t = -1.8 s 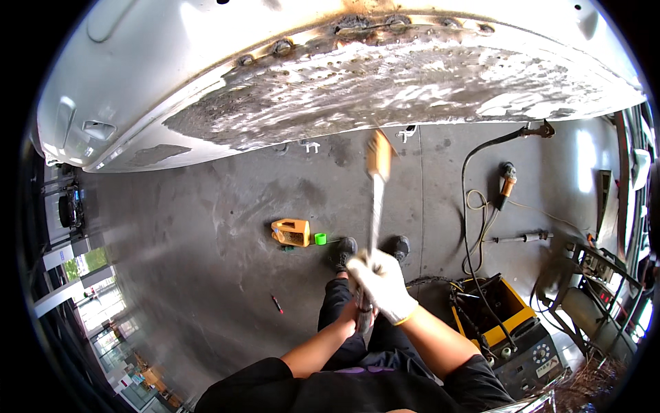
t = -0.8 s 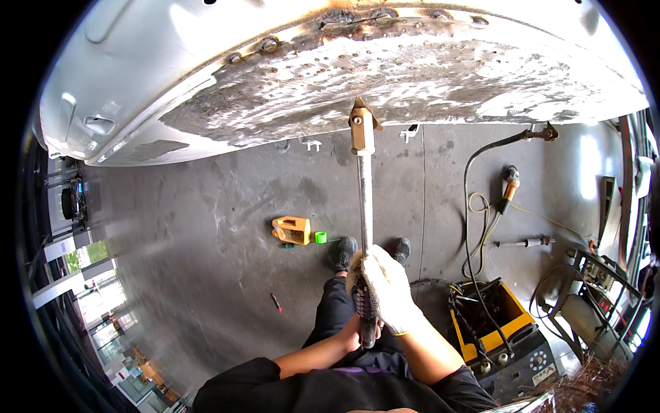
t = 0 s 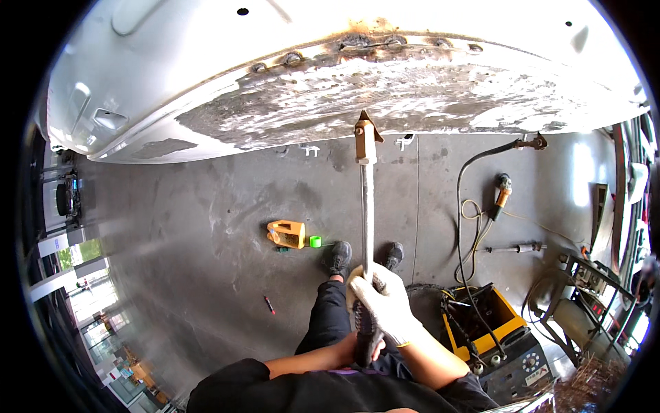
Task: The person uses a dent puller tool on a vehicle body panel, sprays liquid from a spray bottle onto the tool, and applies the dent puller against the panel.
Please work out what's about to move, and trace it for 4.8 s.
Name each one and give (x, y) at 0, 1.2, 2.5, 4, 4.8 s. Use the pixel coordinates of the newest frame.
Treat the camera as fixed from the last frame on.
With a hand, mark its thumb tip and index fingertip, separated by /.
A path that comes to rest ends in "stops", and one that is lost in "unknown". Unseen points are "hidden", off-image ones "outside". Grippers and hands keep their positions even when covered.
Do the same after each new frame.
slide hammer dent puller with copper tip: (368, 231) (367, 230) (389, 246) (391, 233) (387, 238)
left hand: (375, 332)/(382, 340) (362, 325)/(370, 330) (375, 354)/(385, 356) (389, 347)/(398, 355) (390, 345)/(396, 341)
right hand: (354, 282)/(352, 287) (352, 267)/(344, 279) (368, 283)/(360, 296) (385, 237)/(367, 254) (378, 277)/(367, 284)

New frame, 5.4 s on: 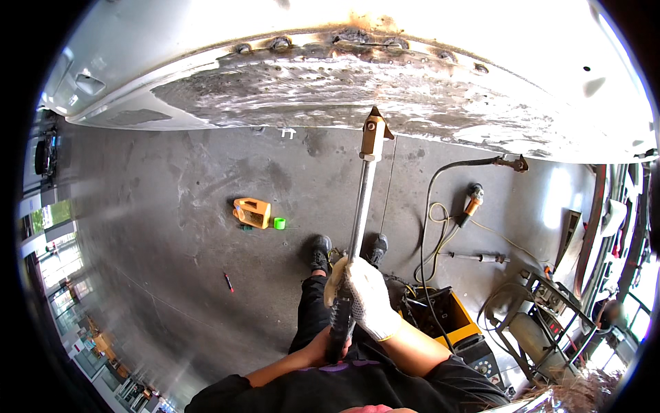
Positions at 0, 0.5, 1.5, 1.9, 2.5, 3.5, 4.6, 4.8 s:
slide hammer dent puller with copper tip: (358, 229) (356, 230) (348, 233) (360, 229) (358, 229) (356, 229) (349, 232) (345, 240)
left hand: (344, 330)/(348, 338) (342, 328)/(347, 342) (330, 316)/(341, 319) (342, 326)/(341, 313) (335, 316)/(335, 305) (330, 316)/(335, 305) (336, 313)/(352, 320) (331, 308)/(345, 307)
right hand: (351, 266)/(336, 281) (347, 268)/(332, 281) (340, 270)/(326, 275) (349, 267)/(336, 274) (347, 266)/(336, 275) (347, 251)/(334, 262) (345, 271)/(333, 279) (343, 271)/(334, 282)

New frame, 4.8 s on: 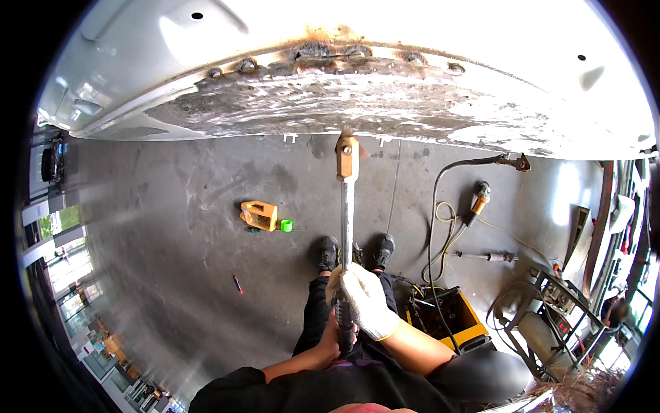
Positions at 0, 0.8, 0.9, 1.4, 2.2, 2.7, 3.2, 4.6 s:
slide hammer dent puller with copper tip: (348, 242) (360, 231) (360, 231) (360, 228) (360, 232) (359, 234) (365, 231) (366, 230)
left hand: (336, 309)/(349, 308) (339, 307)/(349, 300) (341, 307)/(349, 299) (337, 314)/(339, 301) (338, 308)/(351, 308) (351, 312)/(360, 323) stops
right hand: (342, 274)/(333, 284) (352, 267)/(338, 275) (354, 265)/(339, 274) (350, 241)/(343, 249) (351, 266)/(340, 276) (348, 271)/(340, 281) (355, 268)/(343, 275) (357, 265)/(343, 273)

